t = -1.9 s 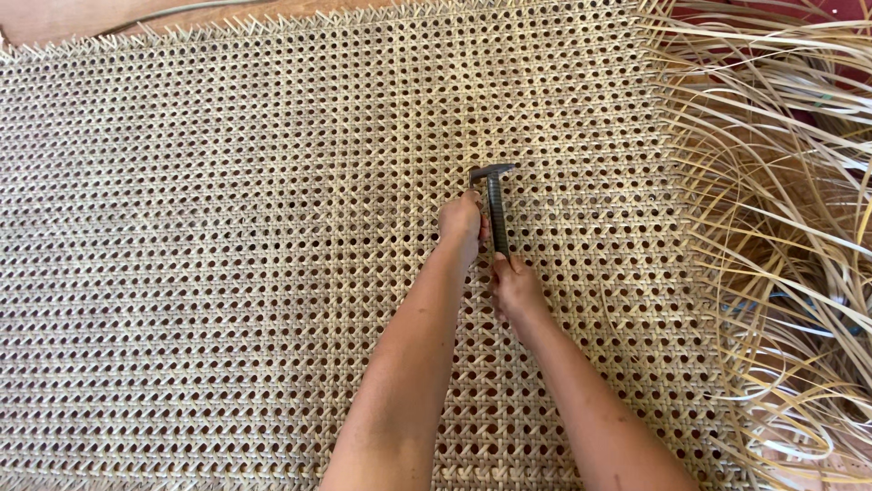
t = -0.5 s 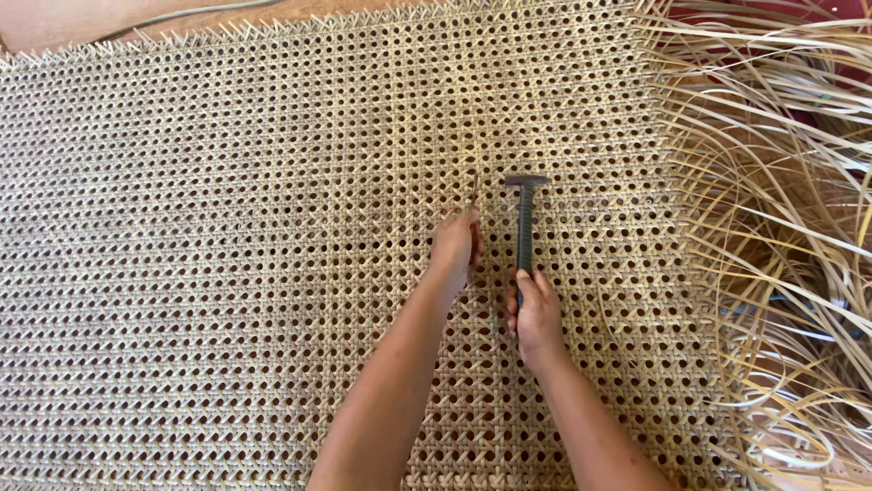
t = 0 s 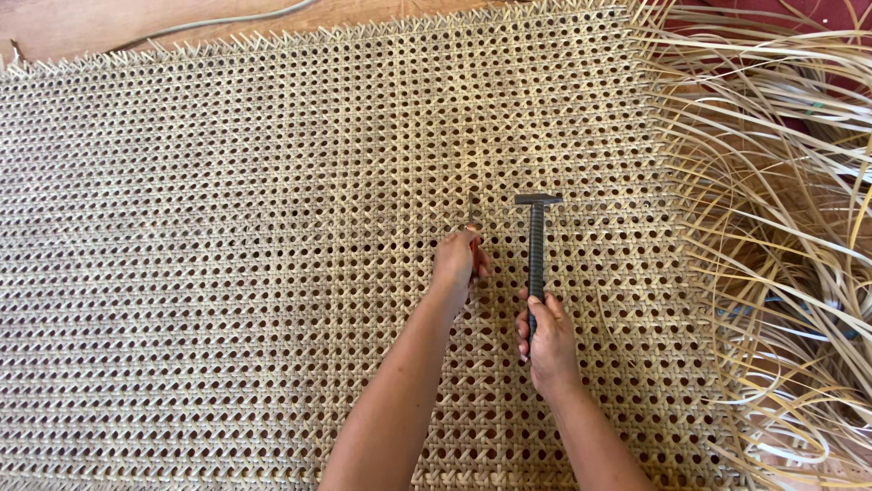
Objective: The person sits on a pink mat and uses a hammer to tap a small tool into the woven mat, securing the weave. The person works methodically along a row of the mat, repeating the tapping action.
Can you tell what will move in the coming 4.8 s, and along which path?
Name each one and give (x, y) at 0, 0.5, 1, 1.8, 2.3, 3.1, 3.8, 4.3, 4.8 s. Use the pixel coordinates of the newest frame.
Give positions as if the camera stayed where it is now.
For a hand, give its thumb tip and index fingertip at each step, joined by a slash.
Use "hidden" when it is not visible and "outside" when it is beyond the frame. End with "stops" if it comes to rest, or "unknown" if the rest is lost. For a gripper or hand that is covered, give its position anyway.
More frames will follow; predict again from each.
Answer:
small metal hammer: (537, 256) (500, 240) (527, 249) (534, 282) (515, 270) (538, 287) (509, 284) (539, 295) (527, 316)
small red-handled awl tool: (473, 235) (471, 230) (473, 239) (473, 263) (473, 251) (480, 264) (479, 262) (481, 276) (483, 302)
left hand: (474, 234)/(478, 243) (466, 224)/(476, 234) (470, 237)/(480, 246) (470, 257)/(483, 270) (475, 255)/(481, 266) (487, 272)/(488, 278) (487, 267)/(486, 278) (487, 282)/(488, 292) (492, 305)/(494, 309)
right hand: (533, 301)/(520, 297) (503, 283)/(494, 281) (522, 292)/(511, 289) (534, 329)/(521, 319) (510, 314)/(503, 310) (538, 336)/(525, 320) (517, 330)/(513, 320) (534, 342)/(528, 332) (529, 359)/(521, 346)

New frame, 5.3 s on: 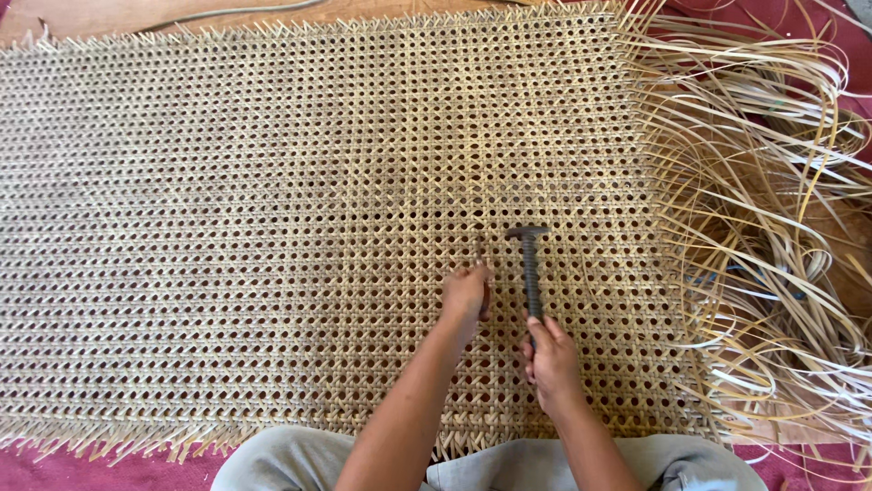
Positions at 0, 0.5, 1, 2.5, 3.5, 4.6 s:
small metal hammer: (531, 285) (512, 300) (543, 300) (544, 333) (534, 348) (514, 373)
small red-handled awl tool: (484, 270) (481, 283) (483, 289) (482, 315) (477, 330) (484, 354)
left hand: (486, 270)/(491, 277) (484, 272)/(483, 281) (485, 283)/(479, 294) (489, 311)/(488, 322) (485, 328)/(484, 334) (478, 336)/(490, 361)
right hand: (526, 326)/(519, 314) (515, 336)/(506, 338) (536, 337)/(525, 328) (545, 370)/(535, 360) (532, 388)/(520, 377) (513, 401)/(518, 376)

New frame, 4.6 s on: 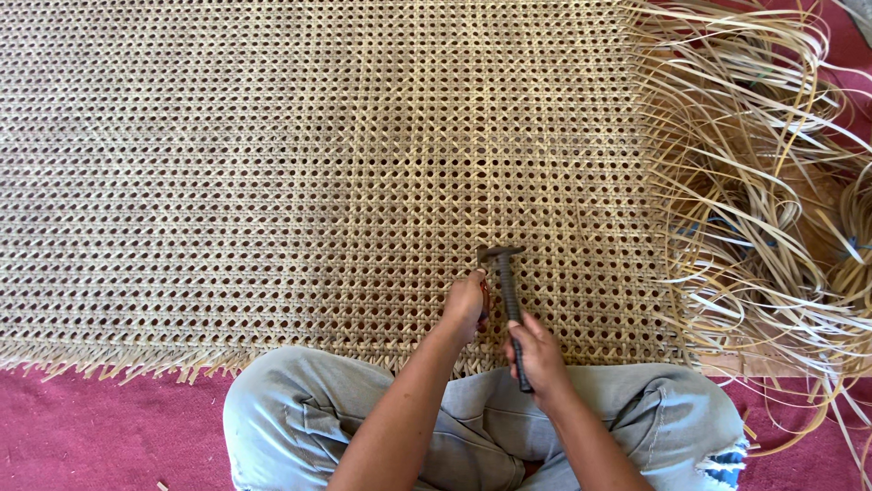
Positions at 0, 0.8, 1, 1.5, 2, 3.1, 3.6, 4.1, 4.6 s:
small metal hammer: (511, 306) (541, 314) (517, 321) (534, 326) (541, 332) (540, 344) (540, 355) (539, 367) (555, 352)
small red-handled awl tool: (484, 288) (484, 296) (481, 301) (486, 311) (484, 321) (484, 323) (483, 338) (483, 350) (502, 340)
left hand: (479, 272)/(489, 293) (478, 292)/(494, 308) (478, 293)/(494, 312) (484, 300)/(494, 323) (483, 316)/(487, 338) (483, 318)/(486, 340) (484, 338)/(492, 364) (486, 352)/(490, 385) (501, 335)/(501, 363)
right hand: (510, 327)/(514, 310) (536, 328)/(541, 313) (514, 338)/(514, 320) (533, 337)/(530, 322) (534, 345)/(528, 330) (531, 356)/(525, 344) (532, 366)/(528, 366) (533, 379)/(527, 366) (547, 362)/(541, 362)

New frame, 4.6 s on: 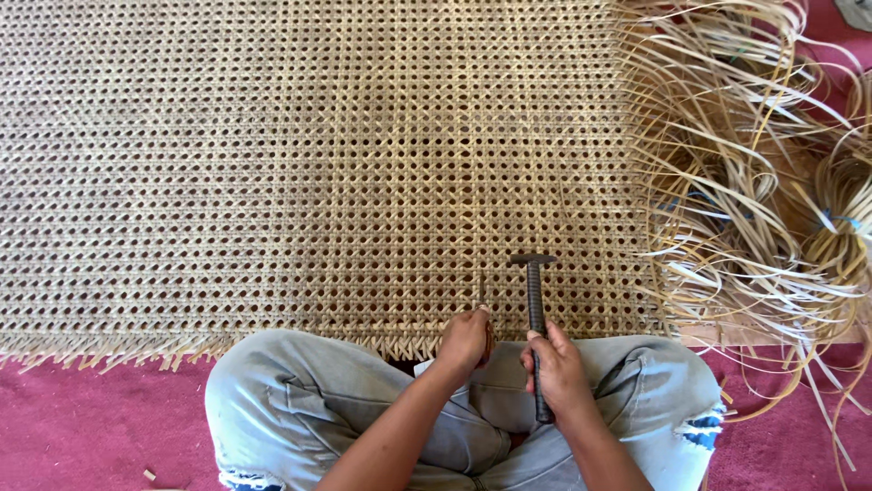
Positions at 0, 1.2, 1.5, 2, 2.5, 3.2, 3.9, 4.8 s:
small metal hammer: (537, 325) (543, 344) (516, 353) (538, 357) (542, 345) (516, 323) (539, 292) (522, 290)
small red-handled awl tool: (485, 315) (485, 335) (485, 336) (486, 349) (490, 332) (484, 297) (482, 280) (481, 271)
left hand: (484, 311)/(485, 338) (485, 330)/(494, 357) (482, 325)/(493, 346) (487, 342)/(498, 369) (489, 327)/(499, 352) (482, 289)/(487, 312) (481, 276)/(485, 296) (482, 272)/(484, 293)
right hand: (529, 335)/(523, 335) (535, 349)/(526, 341) (517, 360)/(509, 365) (536, 364)/(525, 350) (535, 355)/(524, 342) (510, 333)/(502, 329) (527, 302)/(520, 286) (516, 301)/(507, 297)

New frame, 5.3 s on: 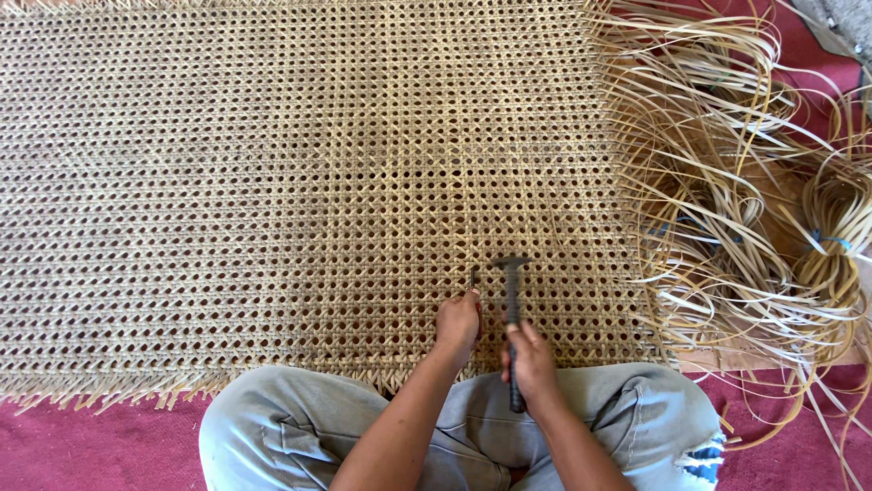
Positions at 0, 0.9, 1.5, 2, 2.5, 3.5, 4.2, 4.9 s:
small metal hammer: (514, 321) (523, 303) (511, 311) (518, 308) (513, 299) (517, 279) (506, 288) (494, 279)
small red-handled awl tool: (476, 299) (475, 288) (471, 286) (472, 292) (470, 276) (470, 269) (469, 275) (471, 262)
left hand: (473, 294)/(477, 312) (476, 287)/(476, 294) (476, 276)/(475, 286) (475, 285)/(479, 294) (470, 275)/(479, 288) (472, 264)/(480, 279) (469, 268)/(469, 276) (472, 256)/(479, 266)
right hand: (503, 332)/(492, 331) (518, 311)/(510, 300) (502, 320)/(491, 318) (511, 314)/(501, 308) (515, 302)/(514, 297) (511, 285)/(502, 282) (500, 294)/(496, 291) (496, 281)/(492, 282)

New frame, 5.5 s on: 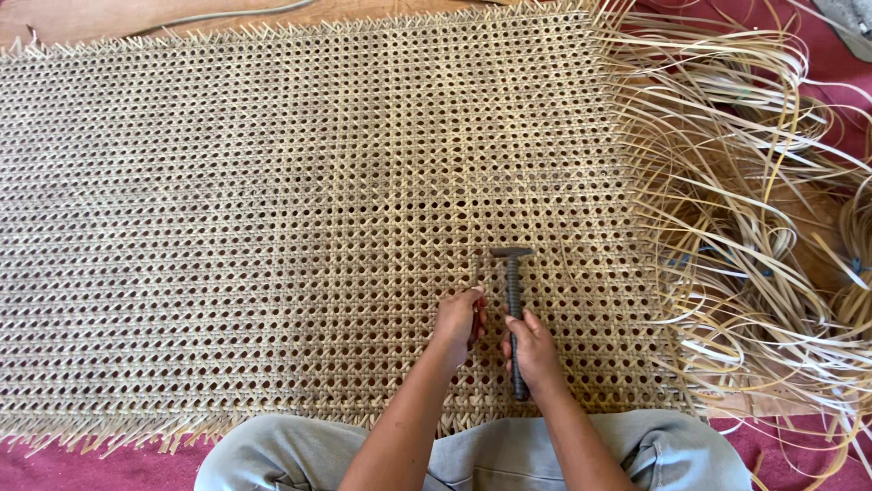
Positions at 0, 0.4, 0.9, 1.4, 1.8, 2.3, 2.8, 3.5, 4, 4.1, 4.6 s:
small metal hammer: (515, 311) (515, 299) (522, 291) (502, 300) (518, 307) (512, 310) (520, 319) (508, 343) (542, 345) (543, 344) (517, 351)
small red-handled awl tool: (477, 300) (472, 279) (472, 276) (473, 279) (473, 295) (472, 294) (478, 300) (478, 318) (482, 332) stops
left hand: (478, 291)/(485, 303) (477, 273)/(486, 286) (473, 268)/(482, 280) (473, 271)/(482, 283) (476, 291)/(486, 305) (476, 288)/(485, 300) (478, 295)/(488, 307) (479, 308)/(488, 323) (479, 327)/(492, 339) (480, 321)/(490, 335) (480, 329)/(490, 343)
right hand: (508, 322)/(505, 312) (514, 314)/(517, 299) (511, 305)/(513, 292) (503, 316)/(506, 301) (512, 323)/(520, 308) (506, 326)/(512, 313) (523, 332)/(530, 318) (514, 360)/(510, 352) (532, 361)/(541, 343) (534, 359)/(545, 343) (514, 373)/(517, 352)

